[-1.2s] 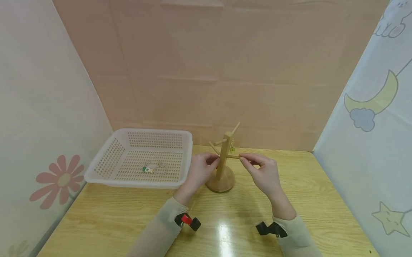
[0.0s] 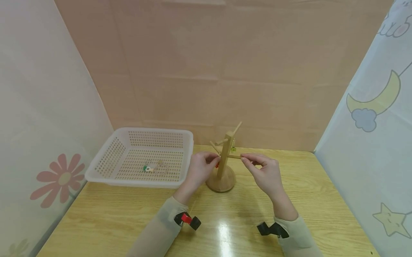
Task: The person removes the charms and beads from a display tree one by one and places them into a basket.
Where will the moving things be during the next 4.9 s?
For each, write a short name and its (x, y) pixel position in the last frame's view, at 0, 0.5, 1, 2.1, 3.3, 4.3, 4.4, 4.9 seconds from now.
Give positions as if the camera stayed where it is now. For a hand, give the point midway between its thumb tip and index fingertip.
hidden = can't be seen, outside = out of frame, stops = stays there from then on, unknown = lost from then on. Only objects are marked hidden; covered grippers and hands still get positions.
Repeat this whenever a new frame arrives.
red charm keychain: (218, 165) (217, 164) (217, 163) (213, 159) (205, 154) (204, 155) (204, 156) (199, 156)
left hand: (223, 159) (222, 158) (221, 157) (217, 153) (208, 148) (207, 150) (207, 151) (203, 151)

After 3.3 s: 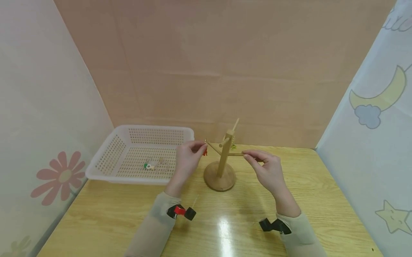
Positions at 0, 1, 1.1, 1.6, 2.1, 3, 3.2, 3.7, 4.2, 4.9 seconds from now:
red charm keychain: (206, 152) (206, 154) (206, 154) (201, 155) (195, 155) (182, 155) (176, 154) (172, 157) (177, 163) (177, 171)
left hand: (209, 146) (209, 148) (208, 148) (204, 148) (197, 149) (180, 147) (176, 148) (170, 151) (174, 156) (177, 163)

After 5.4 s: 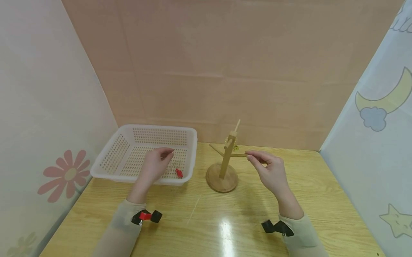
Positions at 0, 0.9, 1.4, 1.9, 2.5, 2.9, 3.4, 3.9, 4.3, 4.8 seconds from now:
yellow-green charm keychain: (236, 147) (236, 147) (236, 147) (236, 147) (236, 147) (236, 147) (236, 147) (221, 146) (221, 147) hidden
left hand: (175, 153) (178, 150) (200, 146) (221, 141) (223, 143) (225, 144) (228, 145) stops
right hand: (251, 156) (254, 152) (262, 148) (251, 150) (250, 150) (256, 148) stops

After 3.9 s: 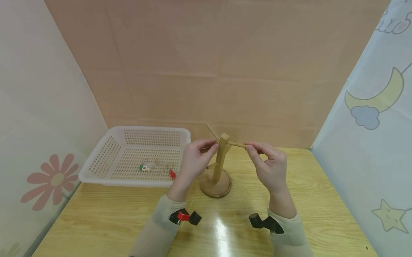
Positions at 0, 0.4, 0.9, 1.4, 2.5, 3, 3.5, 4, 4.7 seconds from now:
yellow-green charm keychain: (217, 146) (217, 147) hidden hidden (216, 149) (215, 144) (211, 139) (206, 138) (195, 148)
left hand: (221, 145) (222, 146) (222, 146) (222, 147) (219, 143) (214, 137) (208, 130) (204, 129) (194, 138)

